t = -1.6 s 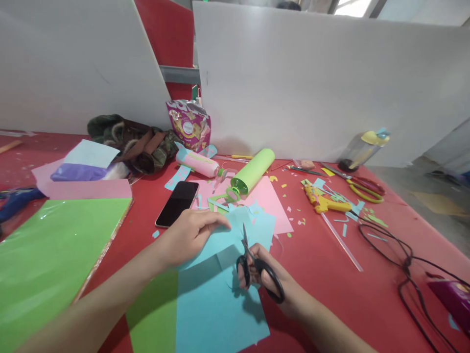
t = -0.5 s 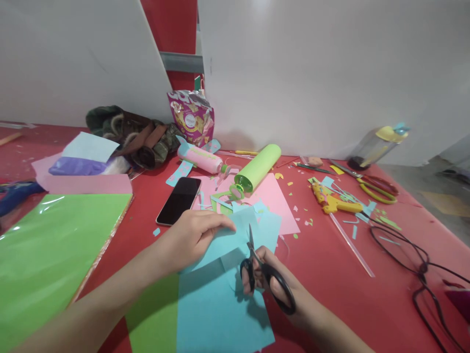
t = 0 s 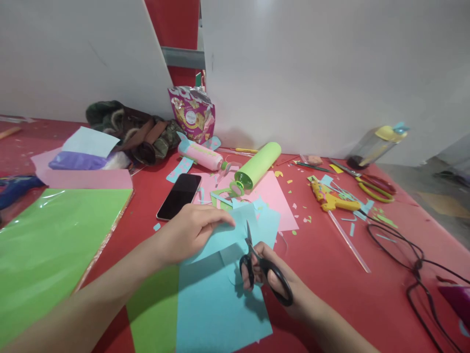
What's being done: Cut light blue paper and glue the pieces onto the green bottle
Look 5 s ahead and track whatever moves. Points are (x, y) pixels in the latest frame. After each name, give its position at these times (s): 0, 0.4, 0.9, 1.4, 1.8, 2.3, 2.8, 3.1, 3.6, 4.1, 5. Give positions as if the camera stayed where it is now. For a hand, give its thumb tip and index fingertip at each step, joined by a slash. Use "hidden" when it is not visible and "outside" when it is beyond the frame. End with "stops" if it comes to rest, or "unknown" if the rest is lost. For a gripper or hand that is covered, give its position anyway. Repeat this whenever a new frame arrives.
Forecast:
small light blue paper piece: (221, 235) (220, 235) (220, 234) (220, 237) (220, 237) (220, 238) (220, 238) (220, 242) (220, 242) (220, 243) (221, 246)
left hand: (218, 220)/(233, 227) (219, 220)/(232, 228) (218, 218)/(231, 226) (220, 218)/(235, 226) (220, 218)/(233, 225) (221, 219)/(234, 227) (222, 219)/(234, 227) (223, 220)/(235, 230) (224, 220)/(236, 230) (224, 221)/(235, 232) (227, 225)/(238, 232)
right hand: (271, 272)/(258, 267) (269, 275)/(259, 269) (267, 274)/(258, 269) (267, 273)/(257, 270) (264, 273)/(257, 268) (263, 274)/(257, 267) (261, 274)/(257, 267) (265, 273)/(257, 268) (262, 271)/(258, 266) stops

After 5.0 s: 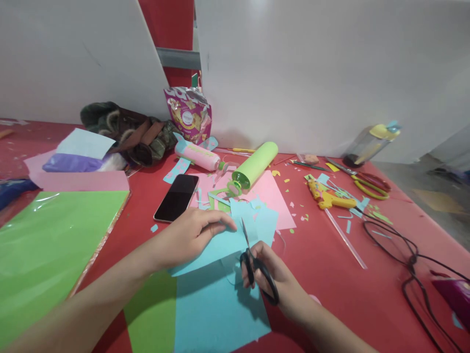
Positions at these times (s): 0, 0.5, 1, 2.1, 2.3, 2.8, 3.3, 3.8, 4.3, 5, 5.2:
black-handled scissors: (250, 255) (250, 255) (250, 257) (253, 258) (253, 259) (254, 259) (254, 258) (264, 247) (258, 251) (285, 229) (291, 228)
small light blue paper piece: (219, 245) (219, 245) (220, 248) (221, 251) (221, 251) (221, 254) (222, 254) (224, 276) (228, 277) (247, 224) (252, 223)
left hand: (225, 224)/(235, 231) (225, 225)/(236, 227) (224, 226)/(236, 229) (226, 230)/(239, 234) (226, 230)/(239, 234) (227, 233)/(241, 237) (227, 233)/(240, 237) (234, 259)/(248, 243) (238, 260)/(240, 252) (215, 198)/(211, 214) (226, 204)/(229, 227)
right hand: (258, 269)/(255, 264) (256, 272)/(255, 264) (256, 270)/(255, 264) (255, 268)/(254, 262) (253, 268)/(254, 262) (254, 267)/(255, 261) (254, 265)/(257, 261) (249, 268)/(266, 249) (246, 269)/(261, 244) (270, 234)/(286, 226) (275, 232)/(292, 226)

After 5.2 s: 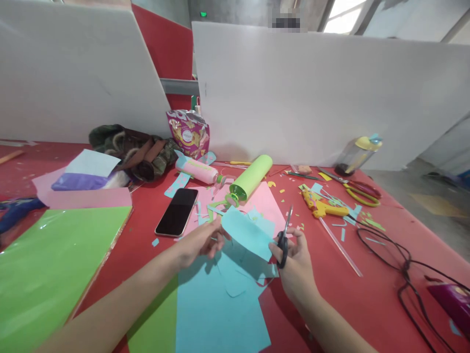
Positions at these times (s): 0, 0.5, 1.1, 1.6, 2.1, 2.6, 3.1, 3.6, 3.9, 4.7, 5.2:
black-handled scissors: (284, 237) (269, 247) (266, 252) (266, 255) (265, 255) (250, 263) stops
small light blue paper piece: (248, 233) (240, 243) (244, 248) (243, 253) (237, 240) (215, 210) (221, 215) stops
left hand: (223, 216)/(227, 238) (242, 241)/(230, 270) (238, 240)/(233, 245) (247, 272)/(251, 249) (245, 260)/(239, 226) (226, 233)/(220, 198) (230, 240)/(231, 206) stops
right hand: (269, 241)/(286, 235) (255, 256)/(270, 240) (252, 259)/(265, 244) (252, 261)/(265, 248) (252, 259)/(264, 248) (256, 280)/(246, 262) (257, 285)/(243, 267) (255, 284)/(242, 267) (255, 284)/(243, 267) (255, 281)/(243, 268) (251, 280)/(243, 267)

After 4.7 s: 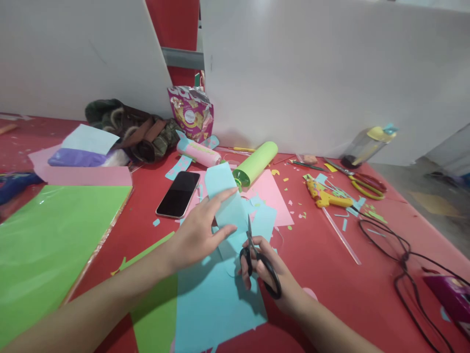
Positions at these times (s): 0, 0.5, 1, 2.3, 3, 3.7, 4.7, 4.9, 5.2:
small light blue paper piece: (226, 199) (225, 200) (226, 201) (229, 204) (229, 204) (231, 208) (232, 210) stops
left hand: (233, 221)/(236, 191) (233, 222)/(236, 190) (233, 223)/(236, 190) (234, 226)/(240, 193) (234, 227)/(239, 194) (237, 231)/(241, 196) (238, 233)/(243, 197) stops

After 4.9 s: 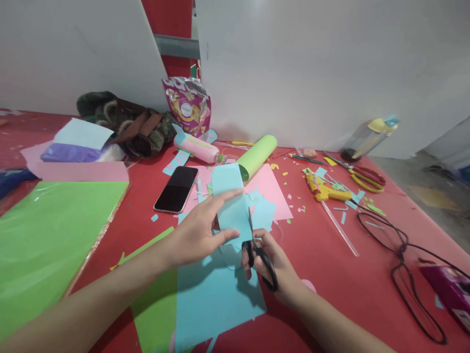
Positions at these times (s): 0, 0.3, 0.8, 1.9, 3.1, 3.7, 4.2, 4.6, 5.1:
small light blue paper piece: (231, 204) (232, 206) (232, 205) (235, 208) (235, 210) (236, 211) stops
left hand: (237, 228)/(241, 191) (238, 230)/(242, 193) (238, 229)/(242, 193) (240, 234)/(245, 197) (239, 236)/(246, 198) (241, 237)/(247, 200) (241, 238)/(246, 205) (240, 237)/(245, 217) (240, 238)/(246, 214)

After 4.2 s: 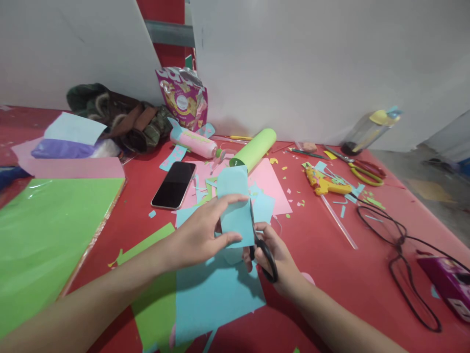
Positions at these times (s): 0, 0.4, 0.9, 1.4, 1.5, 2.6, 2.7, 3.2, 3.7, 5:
small light blue paper piece: (236, 208) (235, 208) (236, 209) (236, 208) (236, 210) (238, 212) (238, 212) (238, 213) (239, 214) (240, 218)
left hand: (240, 233)/(245, 200) (239, 232)/(244, 212) (239, 233)/(245, 209) (240, 233)/(244, 194) (240, 234)/(246, 194) (241, 236)/(247, 198) (240, 236)/(248, 197) (240, 237)/(249, 197) stops

